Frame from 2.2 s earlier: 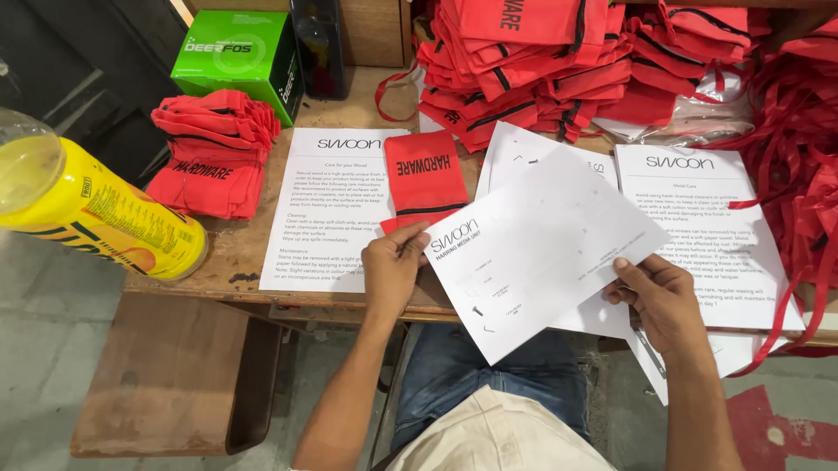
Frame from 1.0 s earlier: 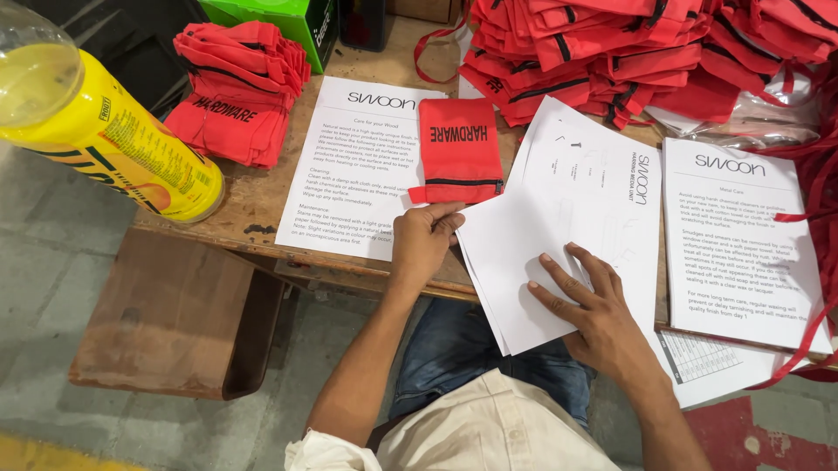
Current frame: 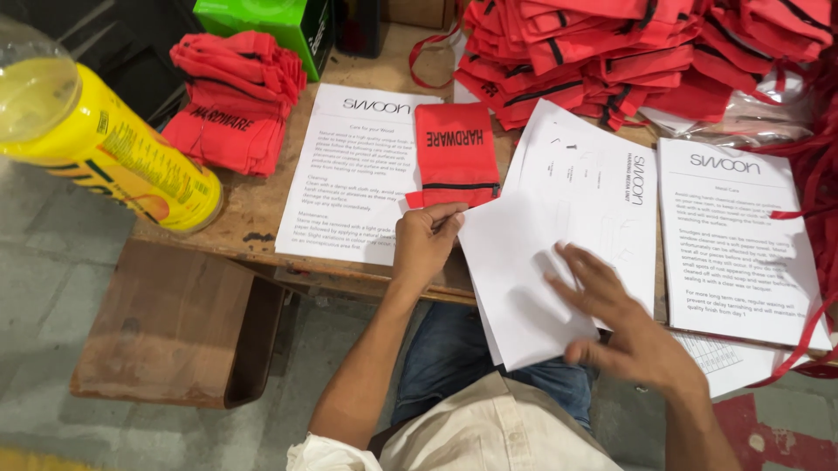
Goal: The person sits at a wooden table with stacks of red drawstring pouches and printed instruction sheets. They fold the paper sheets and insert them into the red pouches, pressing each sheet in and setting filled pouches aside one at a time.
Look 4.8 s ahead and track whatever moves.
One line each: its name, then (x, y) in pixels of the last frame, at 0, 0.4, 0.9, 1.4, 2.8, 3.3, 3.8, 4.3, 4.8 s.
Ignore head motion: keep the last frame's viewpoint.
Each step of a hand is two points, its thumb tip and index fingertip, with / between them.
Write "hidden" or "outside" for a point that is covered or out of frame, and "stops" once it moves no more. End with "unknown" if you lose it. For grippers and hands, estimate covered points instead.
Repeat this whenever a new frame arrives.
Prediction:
white folded instruction sheet set: (526, 277) (595, 246) (563, 250) (557, 247) (569, 207) (539, 220) stops
left hand: (462, 214)/(466, 205) (533, 177)/(541, 166) (506, 186)/(512, 175) (501, 186)/(509, 173) (582, 290)/(583, 257) (544, 300)/(538, 272) (547, 298)/(534, 274) (549, 299)/(547, 268) (557, 290)/(547, 272)
right hand: (562, 362)/(546, 276) (618, 244)/(633, 182) (558, 237)/(577, 195) (565, 223)/(577, 189) (601, 243)/(598, 242) (593, 266)/(563, 228) (584, 262)/(553, 236) (585, 265)/(552, 235) (593, 264)/(580, 214)

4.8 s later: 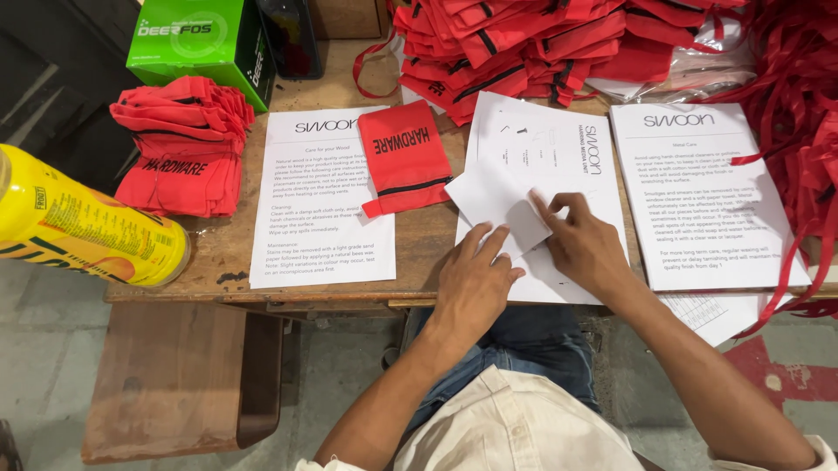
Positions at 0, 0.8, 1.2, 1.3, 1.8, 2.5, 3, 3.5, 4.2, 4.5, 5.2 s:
white folded instruction sheet set: (499, 209) (489, 202) (489, 202) (489, 200) (486, 198) (496, 205) (492, 210) (472, 205) (559, 170) (565, 170) hidden
red HARDWARE zip pouch: (405, 157) (405, 157) (405, 157) (405, 157) (405, 157) (405, 157) (405, 157) (405, 157) (397, 148) (420, 146) (499, 185)
left hand: (520, 274)/(507, 258) (514, 244)/(548, 214) (520, 243)/(546, 214) (519, 244)/(546, 214) (520, 244)/(543, 215) (510, 258)/(486, 158) (512, 257)/(466, 176) (517, 247)/(463, 176) (451, 185)/(432, 166) (459, 171)/(448, 156) (505, 257)/(497, 241)
right hand: (555, 240)/(531, 195) (573, 264)/(554, 233) (566, 265)/(555, 233) (565, 262)/(557, 234) (564, 263)/(553, 227) (559, 250)/(556, 228) (510, 186)/(498, 168) (583, 252)/(565, 230) (586, 194)/(606, 162) (589, 201)/(574, 195) (578, 182)/(570, 192)

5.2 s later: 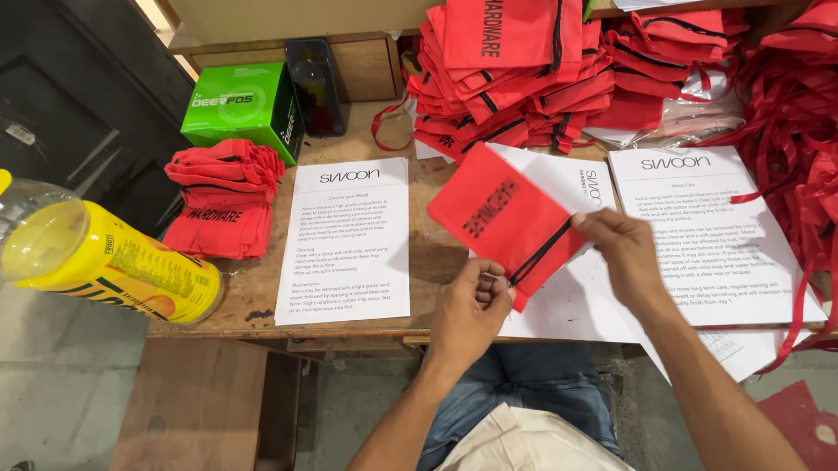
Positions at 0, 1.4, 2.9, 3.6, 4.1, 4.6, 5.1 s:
white folded instruction sheet set: hidden (567, 309) (583, 299) (585, 311) (596, 299) (591, 301) (567, 284)
red HARDWARE zip pouch: (505, 222) (488, 244) (519, 235) (523, 229) (522, 243) (528, 261) (553, 260)
left hand: (512, 288)/(504, 273) (536, 267)/(526, 268) (550, 299)/(545, 291) (572, 304)/(582, 282) (565, 316)/(576, 295) (569, 324)/(574, 307) (553, 318)/(546, 290)
right hand: (578, 219)/(571, 227) (586, 316)/(580, 294) (593, 304)/(596, 275) (588, 319)/(582, 309) (581, 327)/(582, 299) (570, 337)/(567, 304) (563, 315)/(590, 276)

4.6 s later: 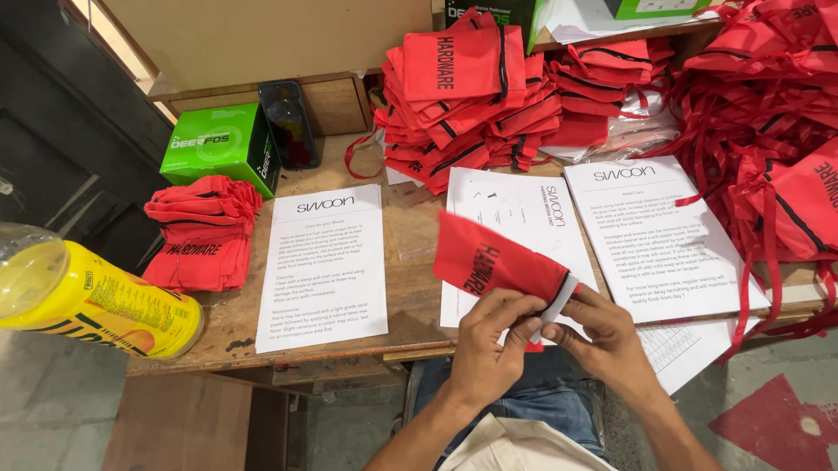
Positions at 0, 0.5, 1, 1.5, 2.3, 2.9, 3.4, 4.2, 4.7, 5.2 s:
white folded instruction sheet set: (559, 298) (537, 284) hidden hidden hidden hidden hidden hidden hidden hidden
red HARDWARE zip pouch: (500, 266) (522, 265) (526, 276) (515, 289) (468, 297) (485, 287) (459, 264) (447, 73) stops
left hand: (537, 316)/(540, 301) (525, 315)/(517, 289) (520, 319)/(512, 301) (536, 354)/(516, 327) (523, 347)/(511, 329) (514, 349)/(491, 285) (477, 319)/(479, 286) (468, 328)/(474, 311) unknown
right hand: (544, 333)/(539, 303) (537, 315)/(558, 277) (532, 327)/(522, 316) (546, 347)/(533, 316) (541, 331)/(532, 316) (557, 315)/(539, 293) (533, 281)/(530, 281) (529, 109)/(554, 78) (503, 272)/(499, 248) (595, 328)/(602, 319)

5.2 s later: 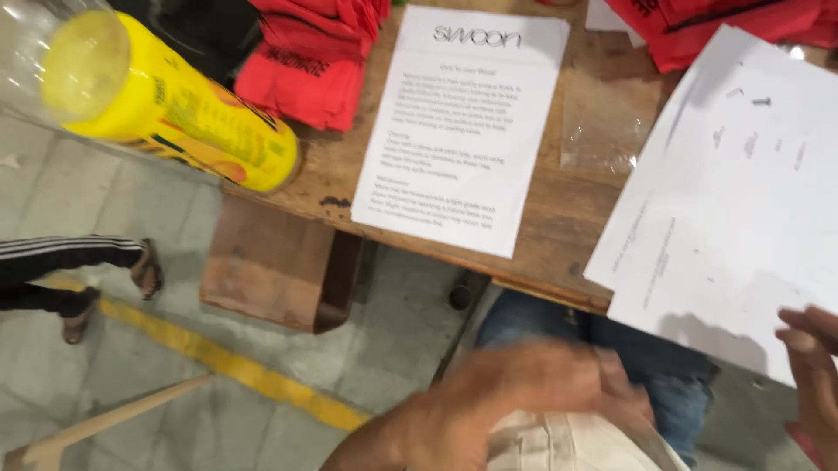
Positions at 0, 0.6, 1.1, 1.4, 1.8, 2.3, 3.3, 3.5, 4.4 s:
Swoon wood care sheet: (458, 128) (458, 128) (467, 164) (452, 172) (446, 167) (461, 173) (508, 232) (556, 255) (483, 305)
Swoon assembly diagram sheet: (740, 209) (740, 209) (740, 209) (740, 209) (740, 209) (740, 209) (819, 229) (801, 220) (580, 220)
right hand: (792, 336)/(806, 324) (770, 327)/(783, 318) outside (832, 411)/outside outside/(800, 441) (735, 384)/(740, 328) outside outside outside

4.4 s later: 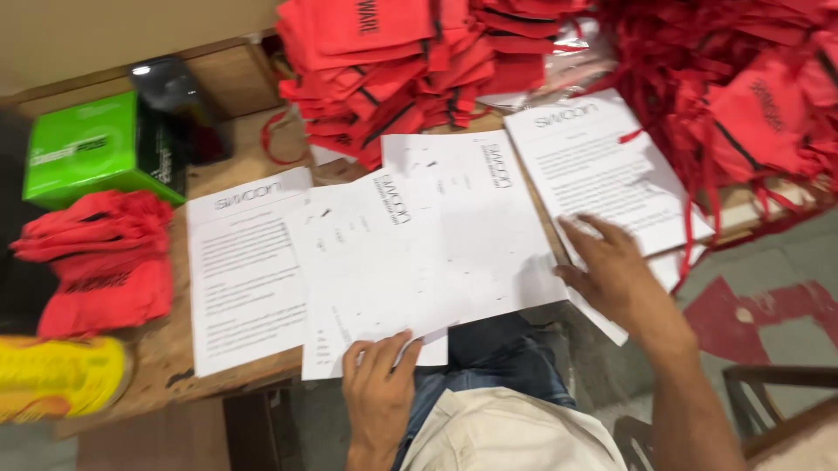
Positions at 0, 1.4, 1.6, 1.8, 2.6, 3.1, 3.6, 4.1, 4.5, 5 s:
Swoon assembly diagram sheet: (369, 268) (351, 252) (337, 251) (353, 239) (409, 260) (418, 257) (432, 262) (476, 282) (491, 218) (473, 225)
Swoon metal care sheet: (602, 177) (589, 194) (514, 225) (466, 256) (499, 283) (505, 278) hidden hidden hidden hidden
left hand: (407, 357)/(413, 342) (357, 335)/(347, 329) (334, 340)/(320, 331) (386, 336)/(384, 316) (461, 313)/(458, 293) (500, 322)/(478, 290) (478, 349)/(492, 328) (387, 288)/(297, 243) (370, 260)/(343, 241) (364, 269)/(338, 259)
right hand: (555, 275)/(557, 231) (582, 258)/(581, 249) (524, 313)/(507, 296) (491, 346)/(472, 332) (529, 298)/(527, 266) (503, 322)/(489, 308) (497, 315)/(516, 263) (571, 292)/(661, 239) (583, 213)/(593, 201) (552, 205)/(558, 181)

